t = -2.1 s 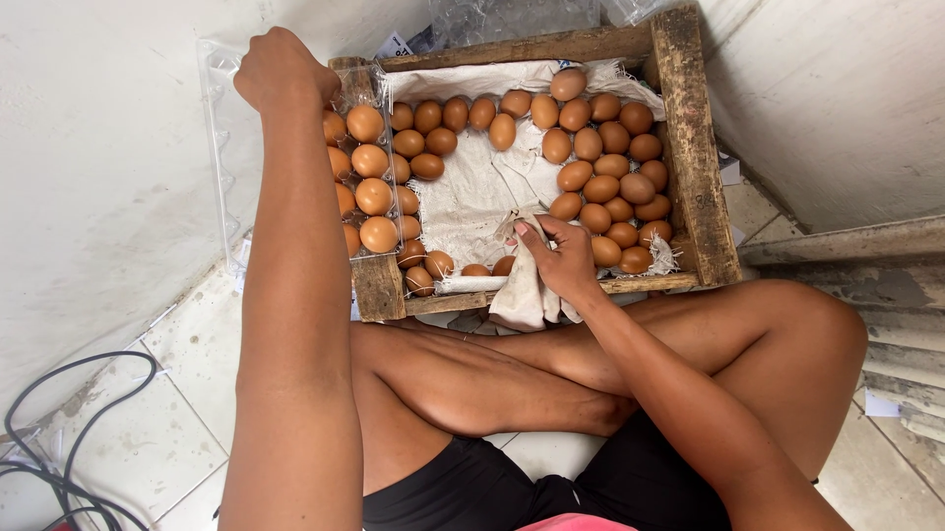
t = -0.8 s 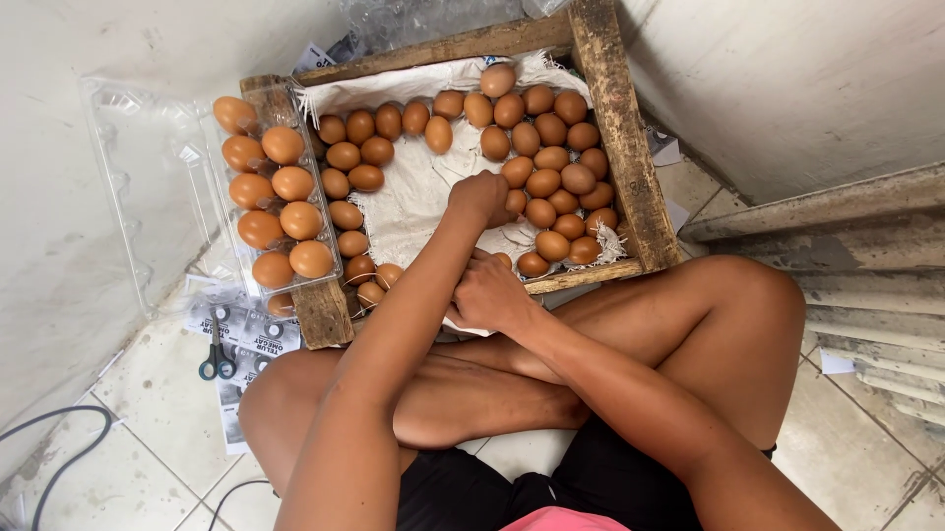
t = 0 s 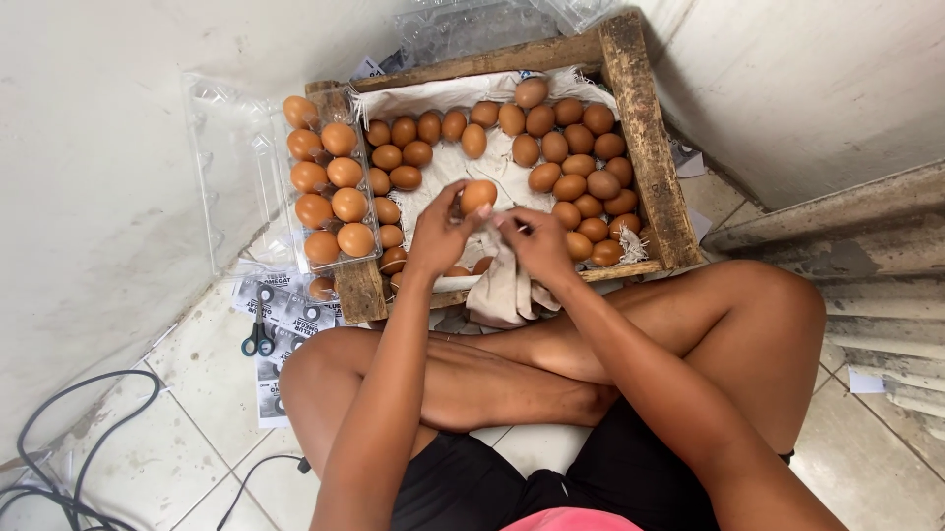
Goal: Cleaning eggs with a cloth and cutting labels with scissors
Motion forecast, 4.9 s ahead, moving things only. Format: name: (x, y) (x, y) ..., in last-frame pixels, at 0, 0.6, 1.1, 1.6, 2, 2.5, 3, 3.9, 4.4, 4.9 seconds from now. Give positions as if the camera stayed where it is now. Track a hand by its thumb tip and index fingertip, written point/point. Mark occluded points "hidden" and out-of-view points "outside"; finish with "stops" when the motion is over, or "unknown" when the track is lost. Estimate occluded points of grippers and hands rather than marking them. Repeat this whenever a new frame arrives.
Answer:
brown egg: (477, 196) (484, 234) (477, 230) (469, 226) (466, 223) (494, 245) (485, 226) (470, 209) (486, 223) (477, 211)
beige cleaning cloth: (505, 286) (497, 304) (495, 303) (518, 300) (503, 301) (505, 294) (498, 291) (495, 294) stops
small thin metal blade: (520, 227) (509, 249) (515, 249) (521, 250) (525, 250) (540, 229) (524, 229) (510, 234) (495, 226) (500, 229)
left hand: (486, 210)/(470, 181) (490, 228)/(501, 234) (498, 237)/(508, 266) (487, 227)/(472, 194) (486, 224)/(474, 194) (513, 258)/(508, 225) (504, 239)/(498, 211) (472, 209)/(467, 184) (492, 222)/(496, 192) (481, 217)/(486, 189)
right hand: (497, 220)/(491, 219) (488, 240)/(482, 210) (500, 240)/(482, 223) (523, 214)/(533, 199) (509, 234)/(489, 227) (515, 212)/(517, 205) (502, 211)/(500, 206) (495, 227)/(492, 203) (501, 223)/(487, 201) (491, 237)/(480, 201)

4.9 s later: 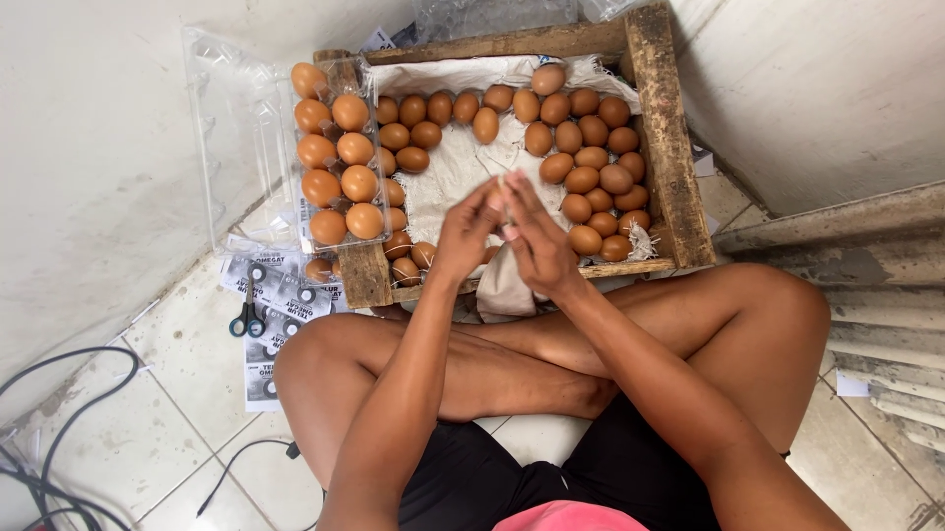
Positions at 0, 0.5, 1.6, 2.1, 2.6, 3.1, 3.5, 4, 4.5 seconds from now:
brown egg: (499, 198) (511, 210) (496, 206) (506, 209) (489, 213) (489, 230) (503, 197) (496, 187) (498, 217)
small thin metal blade: (522, 218) (527, 222) hidden hidden hidden (524, 237) (518, 225) (511, 210) hidden
left hand: (496, 205)/(502, 176) (509, 206)/(513, 185) (478, 192)/(486, 168) (489, 198)/(504, 184) (461, 191)/(492, 185) (463, 183)/(497, 172) (488, 193)/(496, 163) (496, 194)/(492, 158) (515, 230)/(507, 192)
right hand: (510, 226)/(502, 188) (510, 229)/(513, 188) (504, 227)/(498, 196) (523, 212)/(514, 184) (500, 231)/(487, 201) (504, 230)/(493, 201) (525, 206)/(514, 175) (516, 224)/(510, 189) (511, 217)/(500, 200)

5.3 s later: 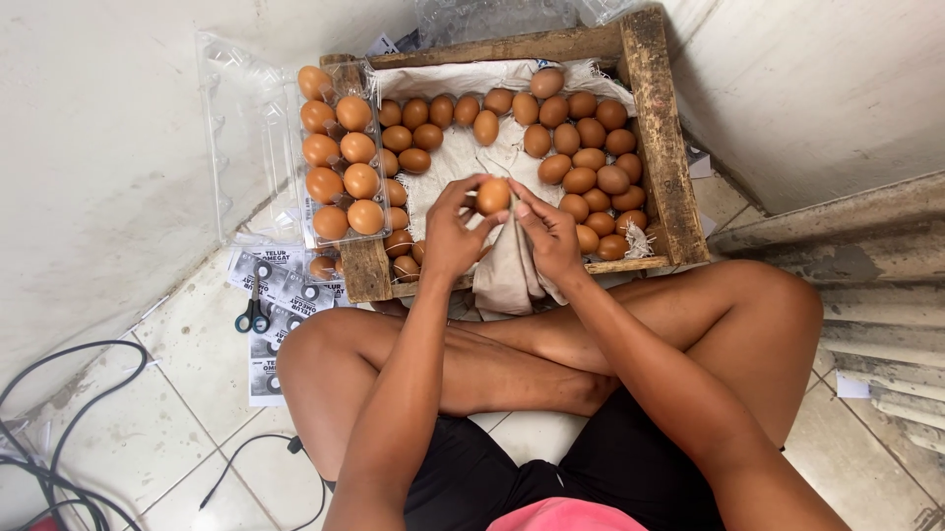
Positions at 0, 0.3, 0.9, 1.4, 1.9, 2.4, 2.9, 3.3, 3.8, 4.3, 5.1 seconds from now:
brown egg: (493, 196) (436, 133) (343, 40) (344, 62) (360, 72) (355, 76) (349, 82) stops
beige cleaning cloth: (506, 276) (516, 295) (515, 283) (508, 263) (506, 260) (503, 262) (515, 283) (507, 303) stops
black and teal scissors: (253, 308) (253, 308) (253, 308) (253, 308) (253, 308) (253, 308) (253, 308) (250, 318) (242, 327) (228, 324) (208, 322)
printed sheet of three labels: (281, 279) (281, 279) (281, 279) (281, 279) (281, 279) (281, 279) (281, 279) (281, 279) (281, 279) (281, 279) (263, 298)
small thin metal blade: hidden (507, 216) (499, 219) (499, 222) (499, 222) (497, 224) (535, 205) stops
left hand: (511, 217)/(489, 175) (459, 153)/(427, 108) (368, 65)/(340, 29) (334, 68)/(335, 60) (345, 73)/(346, 80) (362, 26)/outside (252, 309)/(211, 301) (289, 315)/(243, 315) (263, 318)/(253, 323) (251, 316)/(246, 318) (246, 309)/(229, 311)
right hand: (521, 204)/(509, 181) (508, 220)/(503, 206) (503, 226)/(496, 215) (501, 227)/(494, 218) (501, 227)/(494, 219) (501, 228)/(492, 220) (545, 222)/(538, 211) (533, 223)/(526, 216) stops

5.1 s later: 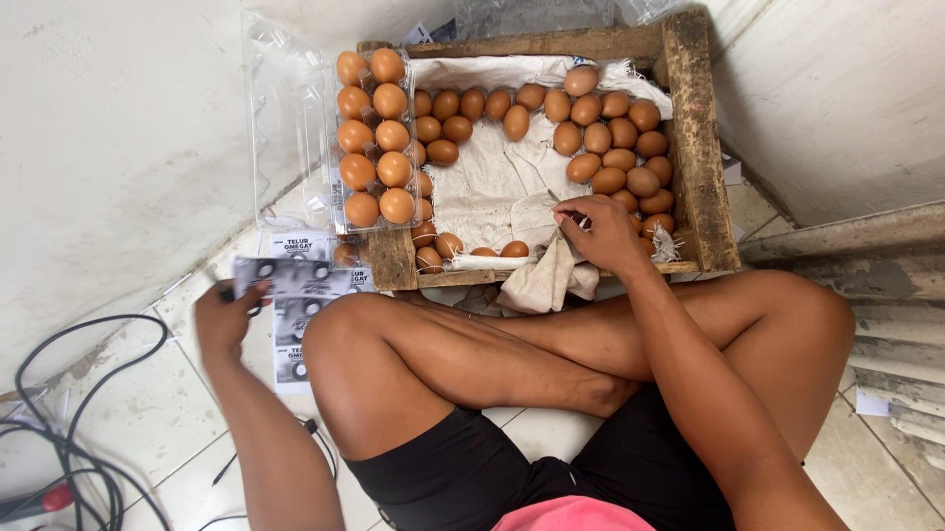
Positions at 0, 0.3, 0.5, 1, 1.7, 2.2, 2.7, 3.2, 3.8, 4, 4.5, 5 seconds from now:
black and teal scissors: (236, 296) (47, 454) (176, 383) (490, 212) (544, 257) (518, 233) (530, 233) (675, 164) (654, 195) (638, 204) (551, 263) (545, 257)
printed sheet of three labels: (288, 277) (171, 377) (348, 324) (597, 239) (576, 169) (514, 160) (525, 155) (501, 166) (550, 200) (542, 200) (483, 174) (510, 181)
left hand: (266, 287)/(250, 289) (140, 403)/(112, 384) (333, 345)/(309, 311) (503, 194)/(494, 153) (526, 225)/(568, 209) (507, 212)/(533, 182) (503, 210)/(536, 178) (502, 213)/(504, 182) (526, 228)/(489, 161) (533, 211)/(532, 205) (479, 181)/(470, 177) (499, 188)/(495, 188)
right hand: (558, 216)/(552, 208) (566, 212)/(561, 206) (570, 214)/(565, 201) (612, 220)/(613, 225) (632, 179)/(637, 160) (515, 247)/(524, 227) (527, 242)/(538, 230) (642, 175)/(637, 172) (602, 182)/(636, 176) (590, 184)/(625, 186) (525, 290)/(528, 280) (519, 275)/(543, 283)

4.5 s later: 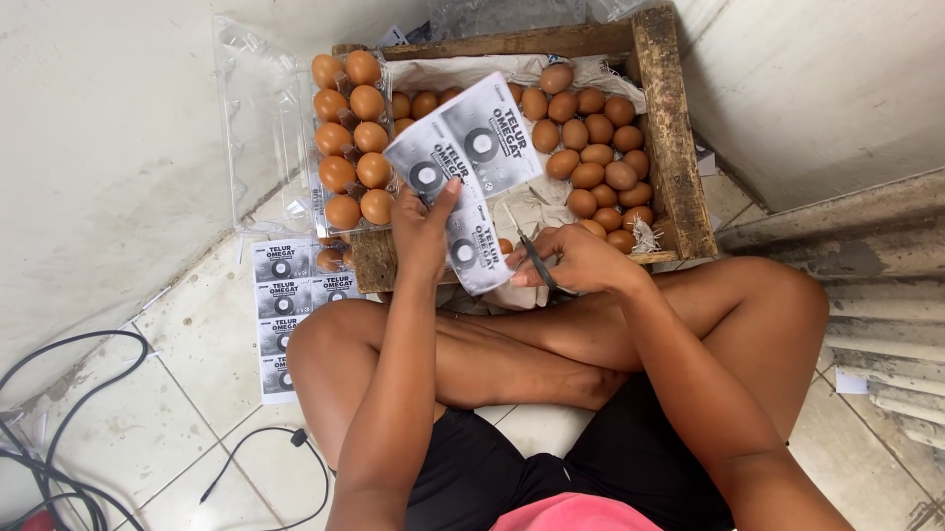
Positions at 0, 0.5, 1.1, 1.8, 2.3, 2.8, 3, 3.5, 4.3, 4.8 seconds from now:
black and teal scissors: (533, 254) (527, 249) (529, 251) (534, 250) (532, 247) (531, 246) (532, 245) (531, 243) (533, 239) (536, 235)
printed sheet of three labels: (462, 170) (489, 176) (486, 173) (498, 180) (496, 179) (494, 175) (493, 173) (492, 172) (501, 177) (505, 182)
left hand: (459, 178)/(450, 175) (479, 184)/(475, 184) (472, 183)/(472, 188) (484, 186)/(481, 191) (483, 187)/(480, 192) (485, 187)/(482, 187) (485, 188)/(482, 190) (488, 187)/(484, 192) (494, 196)/(491, 201) (500, 200)/(496, 202)
right hand: (510, 285)/(513, 275) (503, 270)/(528, 278) (504, 273)/(533, 285) (509, 264)/(535, 283) (508, 264)/(532, 282) (512, 261)/(529, 278) (513, 261)/(531, 278) (515, 262)/(537, 278) (512, 257)/(537, 274) (513, 254)/(547, 272)

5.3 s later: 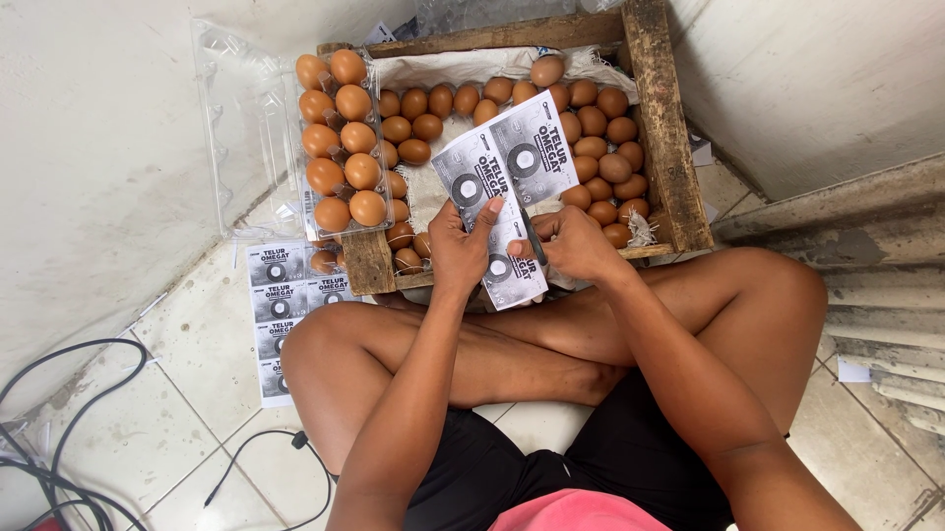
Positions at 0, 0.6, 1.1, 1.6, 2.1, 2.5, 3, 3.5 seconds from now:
printed sheet of three labels: (499, 180) (506, 185) (512, 191) (514, 193) (517, 196) (521, 203) (510, 208) (515, 220)
left hand: (496, 200)/(493, 201) (504, 206)/(500, 206) (509, 208)/(505, 209) (512, 210)/(509, 217) (519, 215)/(516, 220) (519, 222)/(519, 223) (513, 213)/(462, 170) (523, 167)/(515, 165)
right hand: (509, 248)/(542, 267) (506, 244)/(544, 263) (511, 242)/(548, 260) (513, 236)/(549, 255) (512, 233)/(546, 253) (511, 228)/(543, 250) (515, 234)/(543, 251) (509, 242)/(547, 258)

